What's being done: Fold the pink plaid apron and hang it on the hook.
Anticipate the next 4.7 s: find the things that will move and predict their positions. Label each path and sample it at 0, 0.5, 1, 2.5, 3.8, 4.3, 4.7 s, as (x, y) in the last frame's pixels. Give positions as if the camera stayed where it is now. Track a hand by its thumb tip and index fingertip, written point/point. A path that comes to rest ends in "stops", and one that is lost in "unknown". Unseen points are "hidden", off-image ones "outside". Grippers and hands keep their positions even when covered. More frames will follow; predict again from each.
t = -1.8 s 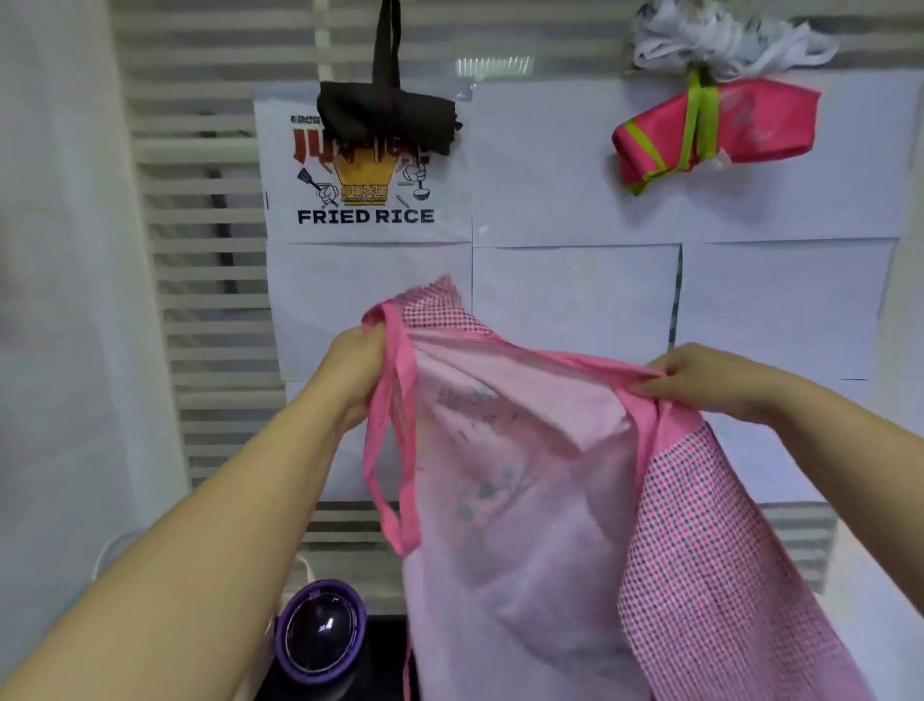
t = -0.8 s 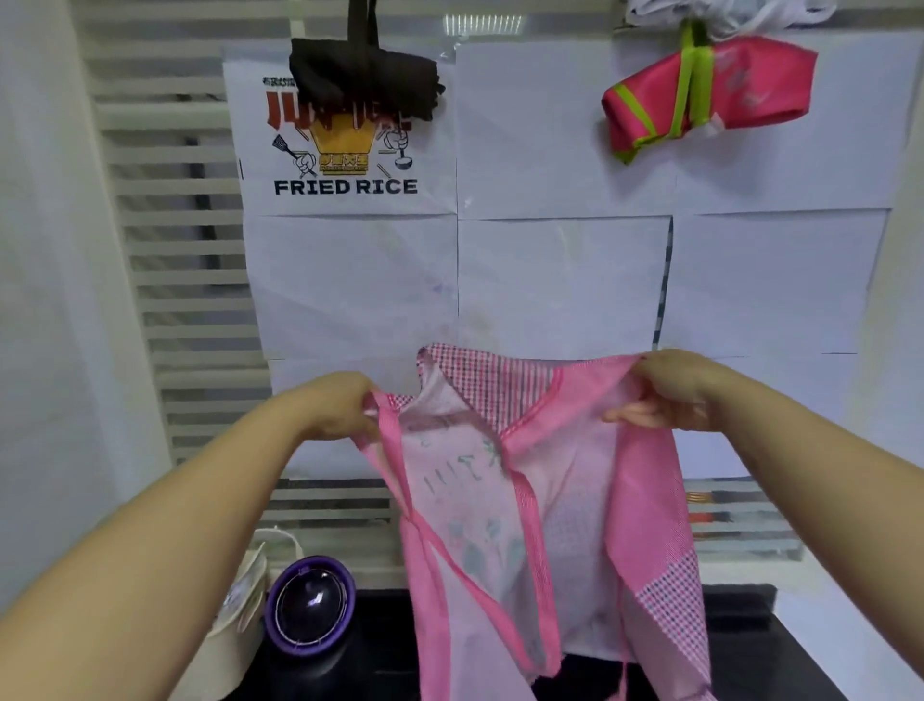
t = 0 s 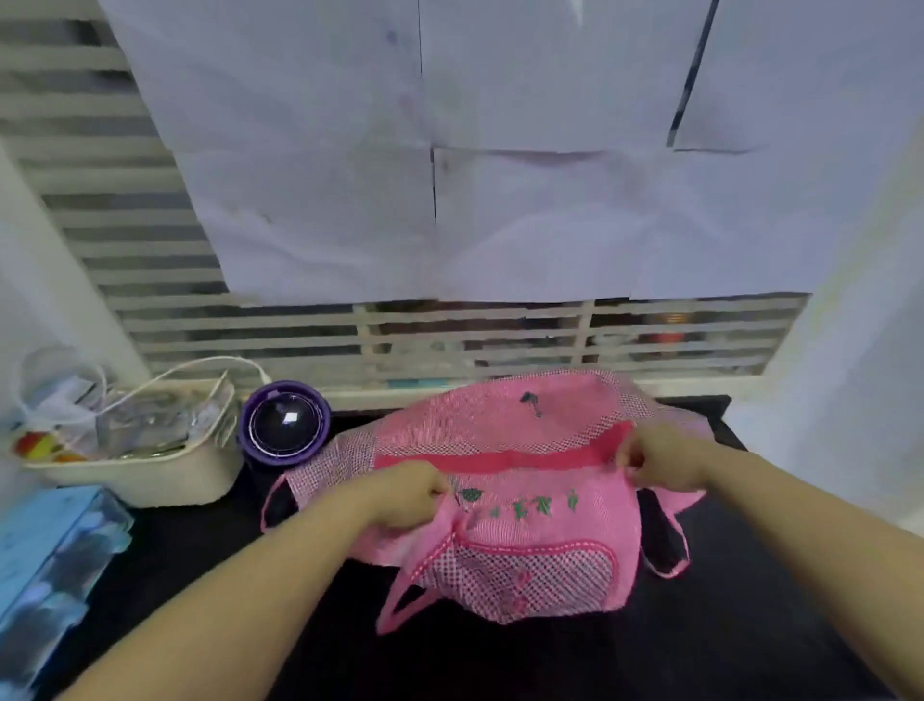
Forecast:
pink plaid apron: (513, 484) (511, 548) (516, 567) (529, 327) (550, 385) (547, 592) (542, 562)
left hand: (427, 501)/(427, 519) (423, 564)/(428, 528) (405, 576)/(409, 543) (258, 165)/(274, 162) (330, 135)/(326, 173) (360, 464)/(365, 475) (379, 425)/(390, 400)
right hand: (632, 478)/(627, 488) (626, 557)/(613, 559) (634, 559)/(619, 542) (735, 203)/(746, 201) (841, 99)/(828, 64) (657, 443)/(652, 433) (629, 433)/(636, 404)

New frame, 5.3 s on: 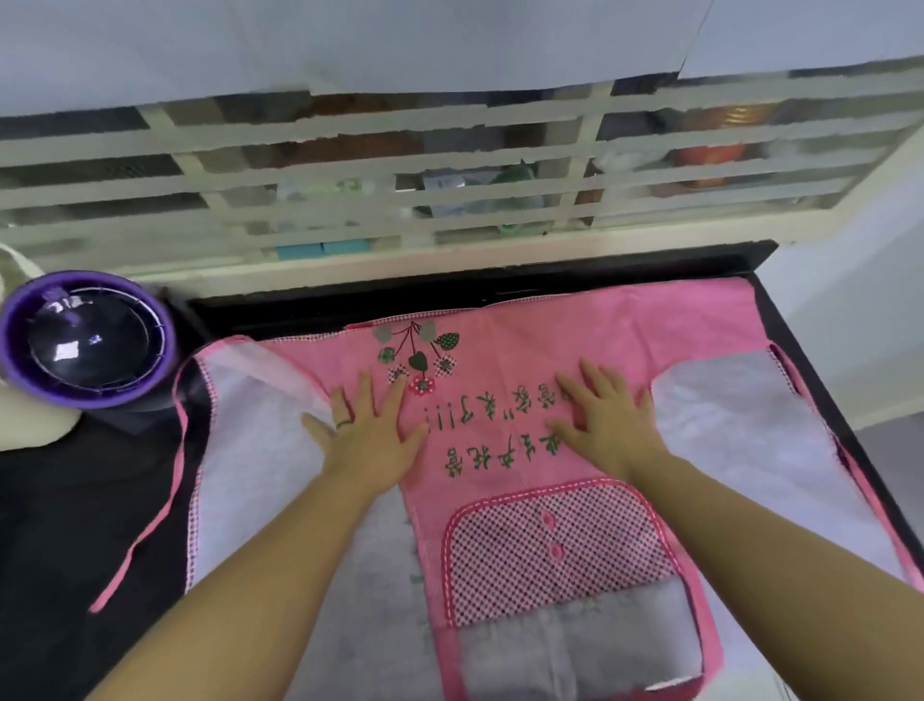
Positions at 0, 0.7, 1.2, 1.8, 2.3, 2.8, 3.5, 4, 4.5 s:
pink plaid apron: (527, 499) (587, 498) (549, 498) (535, 497) (510, 513) (522, 497) (518, 489) (555, 490) (613, 472)
left hand: (428, 419)/(400, 370) (468, 395)/(474, 364) (281, 392)/(296, 340) (262, 438)/(260, 437) (438, 431)/(455, 402) (581, 456)/(593, 425) (593, 482)/(598, 445) (598, 335)/(598, 355) (593, 244)/(650, 284)
right hand: (547, 414)/(558, 368) (587, 400)/(586, 355) (435, 477)/(413, 423) (439, 489)/(413, 423) (516, 437)/(513, 405) (767, 501)/(798, 467) (720, 393)/(718, 410) (719, 384)/(685, 350) (665, 383)/(622, 354)

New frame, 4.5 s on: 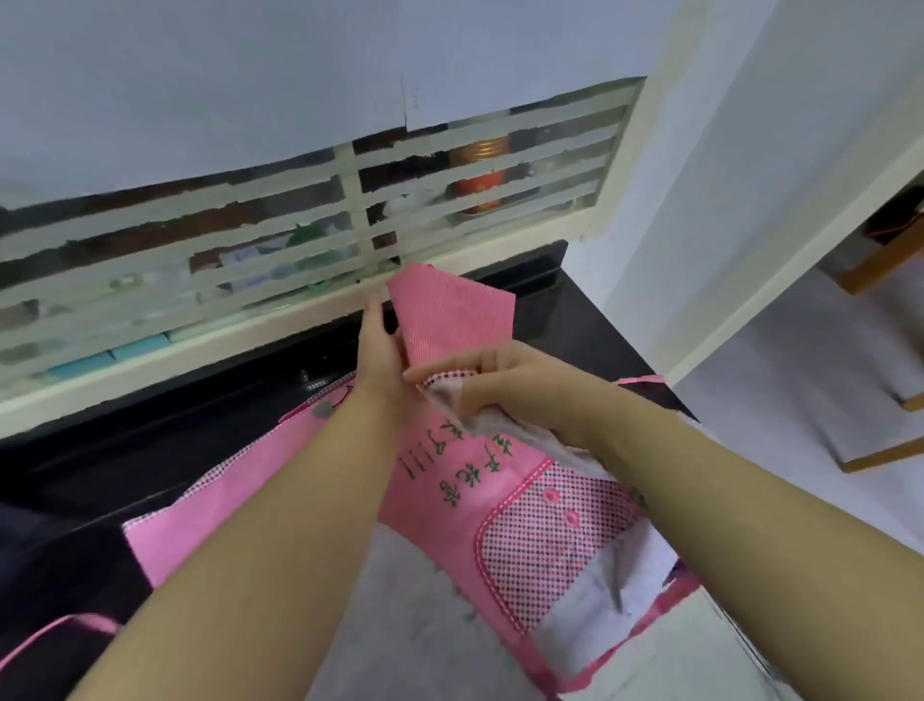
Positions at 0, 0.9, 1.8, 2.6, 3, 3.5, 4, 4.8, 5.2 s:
pink plaid apron: (448, 499) (370, 586) (368, 645) (340, 629) outside (321, 650) (418, 572) (314, 620) (284, 631)
left hand: (381, 288)/(450, 309) (313, 506)/(337, 445) (150, 552)/(133, 527) (246, 622)/(239, 592) (103, 600)/(114, 579) outside (236, 621)/(231, 596) outside (216, 675)/(198, 602)
right hand: (451, 406)/(411, 390) (364, 677)/(360, 599) (293, 578)/(298, 571) (340, 522)/(368, 528) outside (278, 625)/(275, 546) (417, 513)/(449, 458) (447, 576)/(456, 567) (438, 558)/(432, 550)

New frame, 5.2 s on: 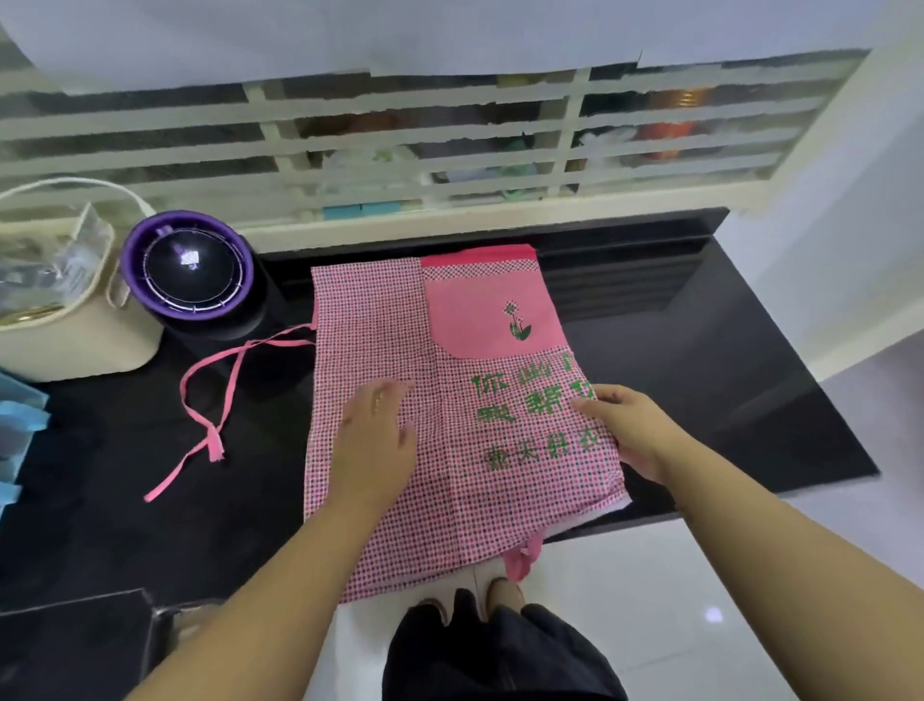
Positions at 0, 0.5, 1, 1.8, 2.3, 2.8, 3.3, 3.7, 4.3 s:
pink plaid apron: (455, 412) (449, 404) (453, 405) (436, 399) (432, 368) (449, 398) (452, 397) (441, 402) (439, 403)
left hand: (413, 417)/(409, 370) (494, 474)/(506, 427) (491, 475)/(505, 427) (471, 539)/(484, 460) (361, 423)/(372, 439) (378, 338)/(384, 348) (350, 349)/(353, 311) (423, 402)/(414, 383) (471, 418)/(455, 388)
right hand: (574, 403)/(565, 402) (612, 514)/(597, 499) (632, 522)/(635, 523) (583, 409)/(560, 411) (556, 349)/(543, 358) (546, 300)/(539, 317) (534, 317)/(545, 309) (470, 360)/(441, 338) (493, 415)/(492, 382)

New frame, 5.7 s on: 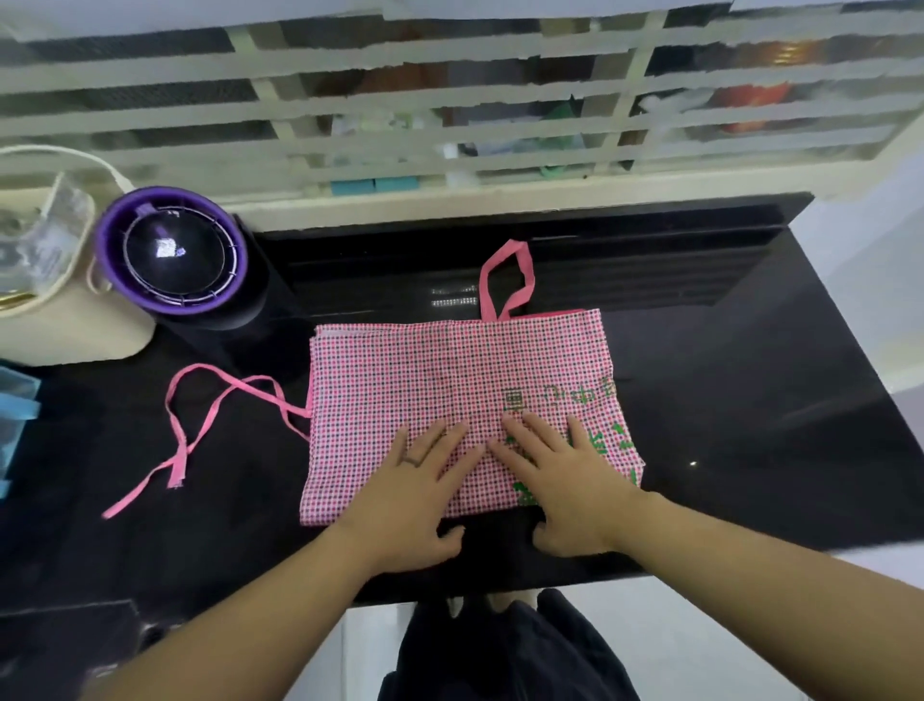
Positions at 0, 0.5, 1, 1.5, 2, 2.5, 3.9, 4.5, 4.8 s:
pink plaid apron: (466, 416) (462, 458) (444, 485) (435, 476) (470, 448) (478, 446) (431, 452) (418, 450) (413, 443)
left hand: (465, 519)/(481, 435) (420, 471)/(409, 482) (354, 486)/(339, 488) (443, 479)/(459, 432) (535, 471)/(533, 419) (484, 472)/(488, 432) (364, 372)/(408, 419) (360, 434)/(369, 383) (369, 445)/(368, 372)
right hand: (528, 517)/(492, 426) (546, 446)/(551, 462) (575, 432)/(564, 430) (568, 397)/(578, 423) (538, 419)/(527, 398) (498, 460)/(500, 409) (456, 473)/(444, 429) (437, 435)/(452, 413) (433, 434)/(423, 415)

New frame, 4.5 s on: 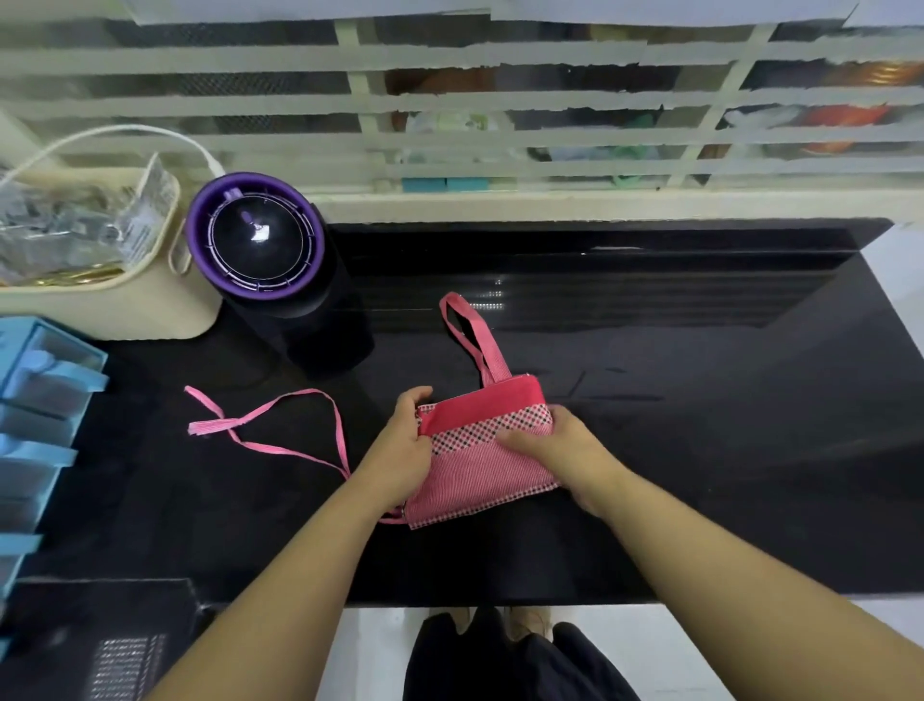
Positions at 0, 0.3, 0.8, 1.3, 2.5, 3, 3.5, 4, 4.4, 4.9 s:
pink plaid apron: (476, 451) (478, 444) (522, 446) (547, 408) (490, 348) (530, 398) (526, 368) (513, 346) (559, 386) (552, 399)
left hand: (420, 430)/(430, 380) (434, 442)/(433, 369) (524, 441)/(539, 423) (550, 369)/(554, 344) (494, 383)/(503, 356) (530, 424)/(536, 392) (535, 321)/(547, 317) (467, 291)/(483, 309) (398, 323)/(460, 356) (483, 399)/(496, 378)
right hand: (499, 438)/(511, 416) (501, 437)/(491, 417) (564, 416)/(525, 384) (576, 333)/(555, 311) (632, 326)/(639, 387) (535, 388)/(527, 372) (568, 379)/(549, 296) (566, 354)/(549, 345) (612, 404)/(586, 376) (606, 409)/(572, 379)

